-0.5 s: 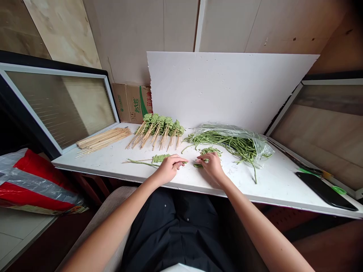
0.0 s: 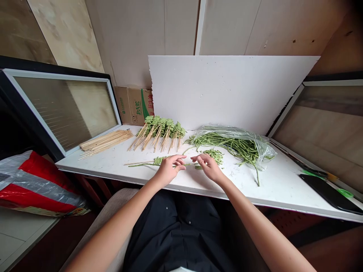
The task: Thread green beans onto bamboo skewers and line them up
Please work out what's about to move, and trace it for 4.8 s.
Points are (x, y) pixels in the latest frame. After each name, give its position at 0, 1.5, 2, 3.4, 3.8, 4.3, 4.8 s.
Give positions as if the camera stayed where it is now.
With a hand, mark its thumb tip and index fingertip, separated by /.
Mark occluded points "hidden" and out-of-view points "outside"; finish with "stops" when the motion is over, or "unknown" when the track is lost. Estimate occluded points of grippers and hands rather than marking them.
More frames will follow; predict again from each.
long green bean: (158, 165) (162, 188) (158, 184) (170, 164) (172, 165) (176, 167) (175, 167)
left hand: (186, 166)/(187, 157) (184, 166)/(187, 172) (183, 158)/(184, 158) (183, 162)/(182, 162) (186, 164)/(187, 163) (186, 166)/(187, 173) (184, 167)/(185, 173)
right hand: (196, 158)/(191, 161) (187, 167)/(188, 168) (198, 155)/(198, 155) (193, 160)/(190, 156) (191, 163)/(187, 162) (190, 163)/(188, 168) (187, 165)/(188, 168)

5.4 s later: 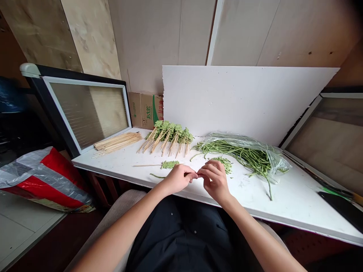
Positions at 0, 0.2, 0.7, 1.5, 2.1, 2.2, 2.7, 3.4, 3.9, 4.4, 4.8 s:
long green bean: (167, 178) (161, 176) (183, 168) (188, 167) (190, 173) (188, 173) (181, 164) (191, 168) (191, 166) (191, 172) (191, 173)
left hand: (197, 175)/(195, 182) (192, 169)/(194, 174) (187, 169)/(193, 163) (193, 168)/(195, 168) (197, 173)/(198, 176) (196, 173)/(196, 176) (187, 165)/(189, 162) (194, 169)/(194, 162) (193, 167)/(193, 165) (194, 172)/(197, 178) (196, 173)/(196, 178)
right hand: (204, 171)/(196, 174) (207, 165)/(204, 170) (207, 168)/(203, 169) (201, 168)/(199, 165) (198, 171)/(198, 175) (199, 171)/(200, 175) (206, 165)/(207, 167) (200, 169)/(196, 164) (200, 168)/(198, 164) (199, 171)/(197, 174) (197, 173)/(198, 175)

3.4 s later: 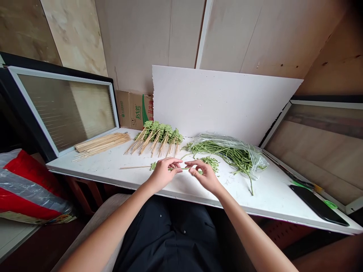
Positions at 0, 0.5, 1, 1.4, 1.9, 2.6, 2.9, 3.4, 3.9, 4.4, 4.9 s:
left hand: (183, 169)/(183, 163) (182, 167)/(182, 166) (183, 172)/(185, 178) (185, 173)/(185, 177) (183, 170)/(186, 168) (183, 169)/(183, 168) (184, 170)/(186, 172) (186, 173)/(187, 177) (183, 169)/(186, 168) (182, 172)/(186, 161) (183, 170)/(187, 167)
right hand: (189, 169)/(185, 165) (189, 168)/(186, 164) (188, 170)/(186, 174) (185, 173)/(187, 175) (194, 168)/(195, 170) (189, 167)/(187, 166) (188, 171)/(184, 171) (187, 172)/(188, 176) (193, 167)/(194, 169) (186, 170)/(184, 167) (188, 169)/(186, 170)

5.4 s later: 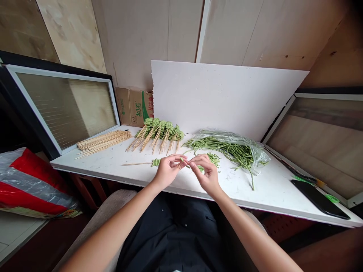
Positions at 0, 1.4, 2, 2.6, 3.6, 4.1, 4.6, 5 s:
bamboo skewer with green bean pieces: (154, 162) (154, 162) (154, 162) (154, 162) (166, 155) (174, 157) stops
long green bean: (185, 162) (182, 170) (181, 164) (187, 170) (201, 154) stops
left hand: (189, 162)/(187, 163) (185, 168)/(190, 174) (184, 160)/(185, 161) (189, 167)/(188, 167) (146, 156)/(149, 158) (153, 157)/(155, 160) stops
right hand: (190, 164)/(188, 165) (198, 159)/(196, 163) (209, 154)/(209, 155) (187, 172)/(187, 171) (203, 156)/(199, 156) stops

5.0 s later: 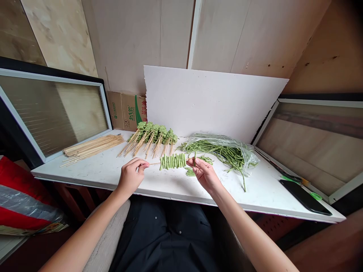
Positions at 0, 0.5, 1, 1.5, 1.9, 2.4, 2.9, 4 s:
long green bean: (195, 158) (194, 159) (194, 160) (194, 160) (195, 160) (194, 161) (191, 159) (181, 159)

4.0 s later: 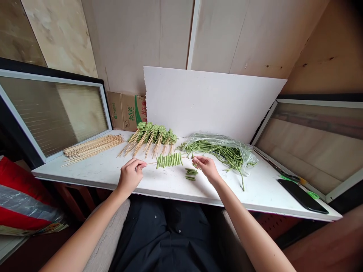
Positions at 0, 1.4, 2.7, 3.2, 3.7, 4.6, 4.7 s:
short green bean piece: (193, 161) (190, 159) (188, 162) (184, 156) (184, 156) (187, 159) (187, 159)
right hand: (194, 158)/(192, 158) (191, 159)/(189, 161) (188, 161)/(188, 165) (193, 164)/(190, 164) (192, 163)/(192, 163) (192, 158)/(189, 158) (191, 159)/(190, 157)

